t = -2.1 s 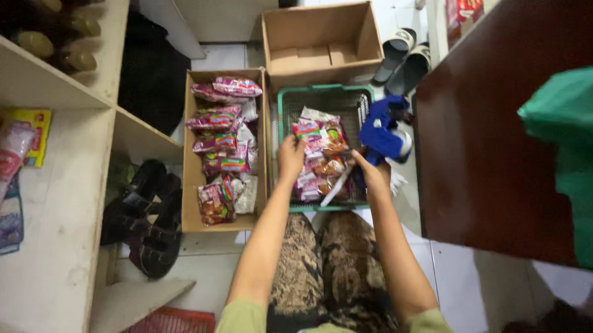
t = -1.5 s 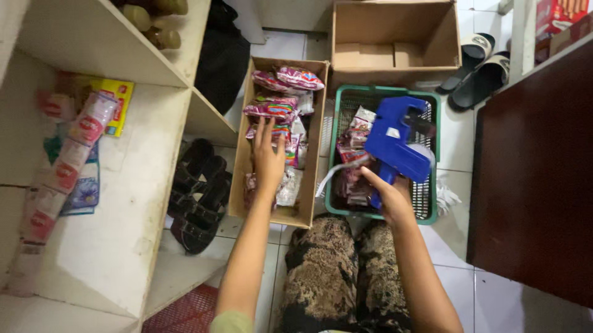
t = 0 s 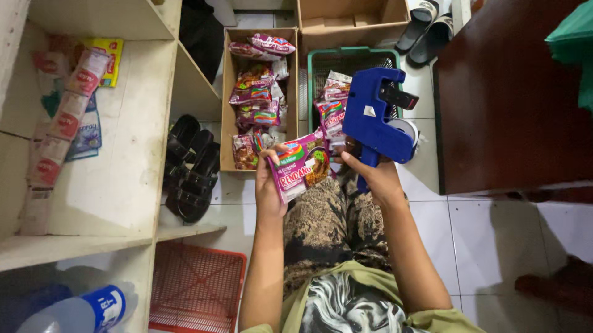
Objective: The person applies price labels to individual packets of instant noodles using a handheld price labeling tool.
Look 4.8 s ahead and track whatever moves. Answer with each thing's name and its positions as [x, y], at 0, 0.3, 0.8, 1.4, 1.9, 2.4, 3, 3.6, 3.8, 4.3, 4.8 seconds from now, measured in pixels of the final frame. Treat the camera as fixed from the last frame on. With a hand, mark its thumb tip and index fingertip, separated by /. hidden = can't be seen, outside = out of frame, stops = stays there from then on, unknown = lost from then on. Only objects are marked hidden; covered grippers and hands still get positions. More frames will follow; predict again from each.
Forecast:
blue price labeling gun: [375, 118] [369, 123] [388, 153] [345, 172] [412, 119] [400, 104] [335, 82] [351, 92] [368, 104] [413, 126] [413, 137]
purple instant noodle packet: [300, 165] [310, 169] [299, 145] [290, 122] [313, 103] [350, 101] [387, 91] stops
purple instant noodle packet: [252, 88] [252, 88] [252, 88] [252, 88] [252, 88] [252, 88] [252, 88] [294, 120] [322, 150] [328, 165] [336, 176]
left hand: [282, 160]/[277, 163] [279, 174]/[282, 161] [282, 148]/[292, 147] [269, 130]/[280, 133] [299, 108]/[303, 123] [327, 106]/[315, 99] [274, 104]/[262, 83] [278, 138]/[284, 121] [294, 157]/[300, 151] [291, 165]/[296, 157] [305, 169]/[307, 160]
right hand: [346, 157]/[351, 140] [339, 169]/[350, 149] [361, 178]/[367, 169] [339, 198]/[347, 176] [388, 143]/[392, 142] [377, 127]/[384, 122] [322, 110]/[324, 107] [334, 120]/[340, 120] [349, 130]/[355, 124] [362, 162]/[376, 145] [373, 170]/[385, 154]

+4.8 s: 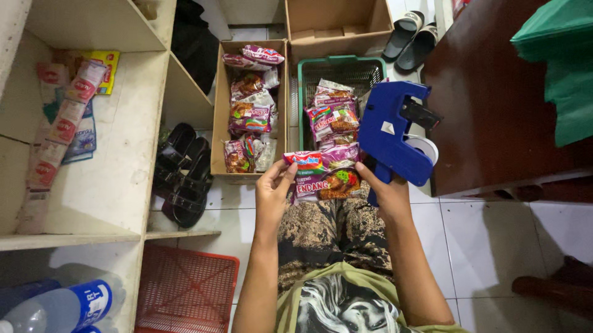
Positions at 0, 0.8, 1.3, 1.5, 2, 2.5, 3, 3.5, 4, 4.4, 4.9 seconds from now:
blue price labeling gun: [396, 134] [409, 139] [406, 138] [389, 148] [378, 155] [371, 159] [381, 154] [382, 159] [357, 160] [349, 156] [345, 163]
purple instant noodle packet: [324, 173] [332, 176] [300, 160] [293, 148] [298, 142] [301, 135] [310, 128] [315, 124] [312, 123] [300, 122] [298, 128]
left hand: [294, 166]/[297, 159] [296, 168]/[302, 164] [266, 158]/[271, 163] [260, 149]/[259, 156] [264, 142]/[263, 148] [267, 136]/[267, 143] [276, 128]/[274, 137] [283, 125]/[281, 136] [286, 130]/[282, 138] [273, 131]/[272, 137] [270, 131]/[269, 137]
right hand: [359, 167]/[371, 152] [374, 164]/[386, 154] [370, 167]/[374, 158] [357, 174]/[358, 174] [348, 185]/[347, 182] [344, 188]/[343, 185] [355, 191]/[355, 193] [353, 194]/[352, 189] [343, 188]/[344, 183] [338, 187]/[342, 178] [338, 193]/[345, 177]

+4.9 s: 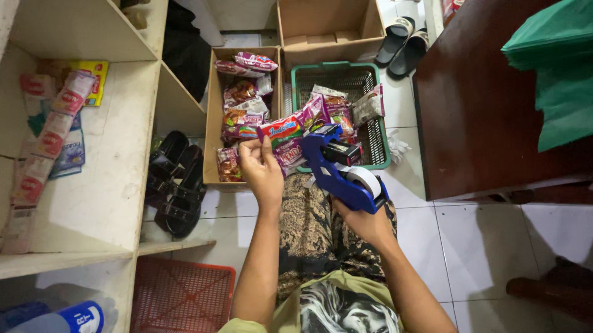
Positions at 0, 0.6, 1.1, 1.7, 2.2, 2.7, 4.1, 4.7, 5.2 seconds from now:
blue price labeling gun: [342, 169] [400, 136] [391, 130] [390, 113] [371, 112] [379, 123] [376, 127] [358, 151] [367, 151]
purple instant noodle packet: [294, 135] [307, 140] [319, 150] [326, 150] [317, 152] [320, 155] [330, 109] stops
left hand: [266, 138]/[264, 144] [274, 145]/[274, 146] [302, 141]/[289, 139] [321, 141]/[298, 141] [308, 142]/[293, 143] [327, 156]/[294, 141] [312, 146]/[314, 138] [295, 161]/[300, 151] [332, 190]/[329, 171]
right hand: [335, 199]/[342, 183] [363, 165]/[376, 154] [348, 163]/[367, 143] [335, 154]/[349, 140] [329, 152]/[337, 148] [342, 153]/[352, 138] [362, 150]/[351, 153] [339, 186]/[339, 189] [357, 191]/[348, 191]

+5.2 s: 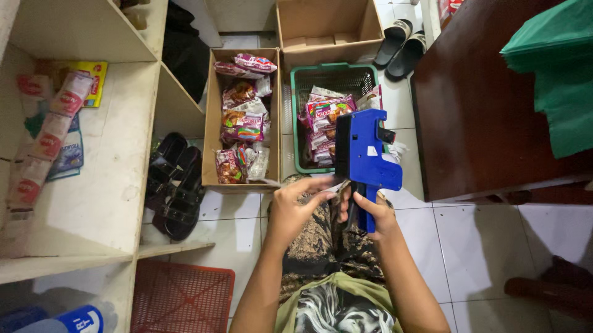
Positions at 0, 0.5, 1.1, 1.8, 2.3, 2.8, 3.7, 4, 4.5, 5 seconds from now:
blue price labeling gun: [367, 155] [373, 152] [374, 155] [377, 156] [381, 136] [329, 89] [350, 107] [377, 120] [368, 110] [314, 44]
purple instant noodle packet: [242, 126] [242, 126] [242, 126] [242, 126] [242, 126] [242, 126] [284, 152] [318, 166] [259, 137] [250, 147]
left hand: [332, 196]/[329, 176] [344, 201]/[351, 187] [349, 205]/[360, 187] [349, 210]/[360, 195] [302, 191]/[297, 176] [249, 128]/[227, 116] [275, 145]/[263, 131] [308, 165]/[303, 146] [251, 141]/[243, 137] [249, 65]/[232, 44]
right hand: [357, 195]/[348, 196] [368, 191]/[356, 194] [366, 193]/[358, 197] [369, 200]/[358, 206] [355, 172]/[351, 166] [308, 121]/[310, 112] [319, 145]/[328, 128] [338, 152]/[351, 137] [336, 135]/[344, 128] [289, 74]/[293, 70]

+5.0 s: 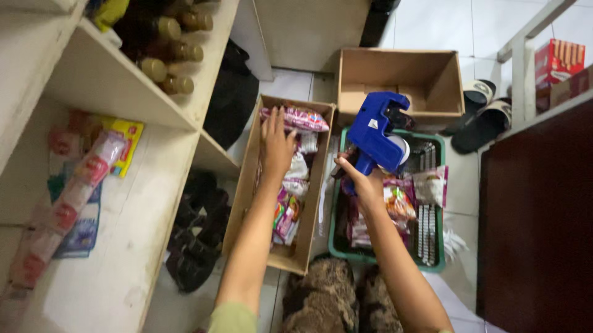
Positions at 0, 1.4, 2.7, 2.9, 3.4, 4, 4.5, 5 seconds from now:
blue price labeling gun: [380, 132] [461, 305] outside [501, 332] [499, 331] [491, 332] outside outside
purple instant noodle packet: [304, 118] [354, 302] [362, 330] outside outside [367, 332] [371, 321] [317, 278]
left hand: [296, 131]/[282, 107] outside/[308, 275] [324, 327]/[328, 310] [331, 327]/[335, 312] outside/[341, 311] [329, 325]/[339, 307] [325, 325]/[329, 308] [271, 296]/[282, 292]
right hand: [341, 162]/[347, 154] [389, 329]/[404, 309] outside outside/[436, 328] outside/[444, 329] outside outside/[439, 331] outside

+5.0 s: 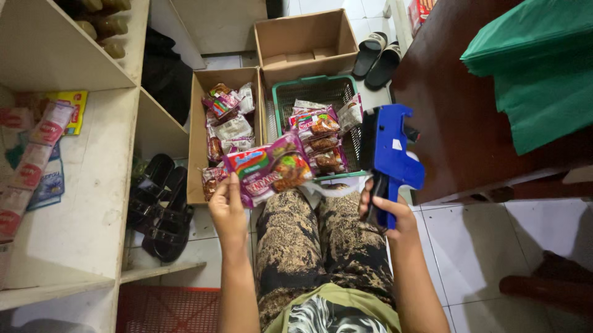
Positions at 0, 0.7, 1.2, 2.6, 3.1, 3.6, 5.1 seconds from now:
blue price labeling gun: [391, 155] [349, 187] [360, 181] [336, 190] [334, 187] [331, 189] [365, 116]
purple instant noodle packet: [270, 168] [265, 153] [279, 155] [275, 158] [281, 151] [278, 154] [314, 141]
left hand: [233, 177]/[243, 177] [237, 164]/[247, 168] [250, 165]/[237, 144] [252, 154]/[258, 151] [259, 153]/[267, 151] [253, 151]/[260, 152] [309, 143]/[292, 133]
right hand: [375, 200]/[370, 184] [333, 218]/[337, 211] [337, 211]/[337, 209] [322, 221]/[324, 213] [322, 217]/[329, 209] [323, 220]/[327, 214] [338, 138]/[346, 135]

